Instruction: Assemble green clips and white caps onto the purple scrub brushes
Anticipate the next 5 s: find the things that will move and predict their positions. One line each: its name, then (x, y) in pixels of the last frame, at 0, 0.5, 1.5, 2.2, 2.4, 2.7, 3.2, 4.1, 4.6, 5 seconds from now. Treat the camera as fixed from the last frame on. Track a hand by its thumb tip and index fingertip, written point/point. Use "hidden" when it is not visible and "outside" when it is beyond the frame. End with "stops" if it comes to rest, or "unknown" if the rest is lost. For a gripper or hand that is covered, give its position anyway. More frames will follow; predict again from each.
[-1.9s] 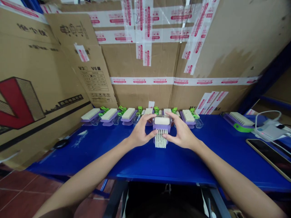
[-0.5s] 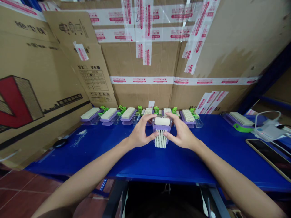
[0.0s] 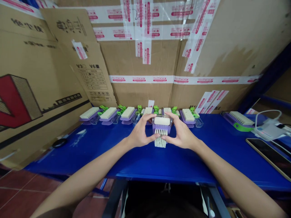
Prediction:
left hand: (159, 136)/(156, 115) (161, 140)/(157, 117) (160, 136)/(153, 112) (157, 133)/(152, 111) (157, 133)/(153, 112) (157, 132)/(154, 112) (154, 128)/(153, 113) (153, 125)/(154, 113) (151, 124)/(153, 113) (158, 132)/(154, 113)
right hand: (161, 138)/(164, 111) (161, 141)/(165, 110) (163, 136)/(168, 109) (163, 134)/(168, 109) (164, 134)/(168, 110) (164, 133)/(168, 110) (166, 131)/(167, 111) (169, 126)/(167, 111) (170, 125)/(166, 111) (164, 131)/(164, 111)

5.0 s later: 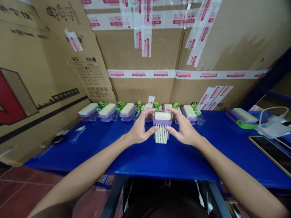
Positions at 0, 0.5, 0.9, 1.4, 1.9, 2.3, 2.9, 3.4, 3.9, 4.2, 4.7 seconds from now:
left hand: (158, 129)/(154, 110) (154, 121)/(154, 110) (153, 120)/(154, 111) (158, 130)/(154, 110) (154, 122)/(154, 110) (154, 121)/(154, 111) (155, 125)/(153, 111) (154, 122)/(154, 111) (153, 121)/(154, 111) (155, 125)/(153, 111) (158, 131)/(152, 111)
right hand: (165, 129)/(165, 108) (168, 122)/(164, 110) (169, 121)/(164, 110) (164, 130)/(165, 108) (168, 122)/(165, 110) (168, 121)/(164, 110) (165, 126)/(164, 109) (168, 121)/(164, 110) (169, 121)/(164, 110) (169, 121)/(164, 109) (163, 128)/(164, 110)

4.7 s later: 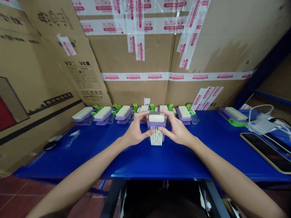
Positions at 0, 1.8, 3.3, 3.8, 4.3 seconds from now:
purple scrub brush with white bristles: (156, 128) (155, 125) (153, 121) (154, 119) (184, 97)
left hand: (154, 132)/(147, 113) (157, 133)/(152, 116) (152, 120)/(150, 113) (153, 121)/(149, 111) (147, 115)/(144, 110)

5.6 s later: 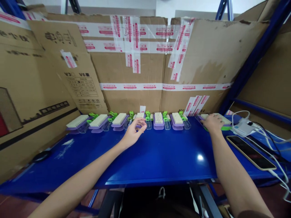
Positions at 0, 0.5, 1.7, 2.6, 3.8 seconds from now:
purple scrub brush with white bristles: (204, 119) (207, 119) (211, 121) stops
right hand: (201, 120)/(212, 116) (200, 117)/(213, 115) (196, 112)/(204, 108) (189, 116)/(186, 114) (195, 120)/(194, 116)

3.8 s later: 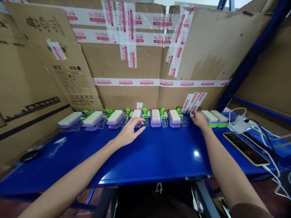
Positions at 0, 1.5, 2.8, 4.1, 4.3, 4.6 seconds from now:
left hand: (144, 127)/(145, 122) (147, 131)/(148, 123) (146, 132)/(146, 130) stops
right hand: (193, 117)/(192, 113) (163, 115)/(166, 110) (151, 133)/(149, 130) (152, 133)/(151, 132) (152, 133)/(152, 132) (156, 126)/(156, 124)

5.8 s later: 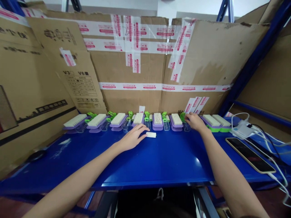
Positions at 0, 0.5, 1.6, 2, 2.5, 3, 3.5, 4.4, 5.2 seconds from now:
green plastic clip: (183, 116) (191, 125) (170, 138) (175, 137) (173, 138) (165, 139) (160, 137) (160, 140) (159, 141)
clear plastic cover: (187, 127) (186, 129) (163, 146) (162, 146) (157, 144) (151, 144) (148, 142) stops
left hand: (147, 134)/(150, 131) (147, 135)/(150, 132) (149, 135)/(152, 132) (156, 152)/(162, 142) (155, 150)/(150, 148) (152, 147)/(149, 143) (150, 145)/(155, 137) (152, 146)/(152, 141) (153, 146)/(154, 139)
right hand: (186, 119)/(185, 120) (192, 124)/(192, 124) (166, 132)/(170, 137) (171, 125)/(175, 129) (165, 130)/(171, 135) (164, 138)/(165, 136) (160, 143)/(161, 135) (164, 145)/(159, 141) (162, 146)/(157, 140)

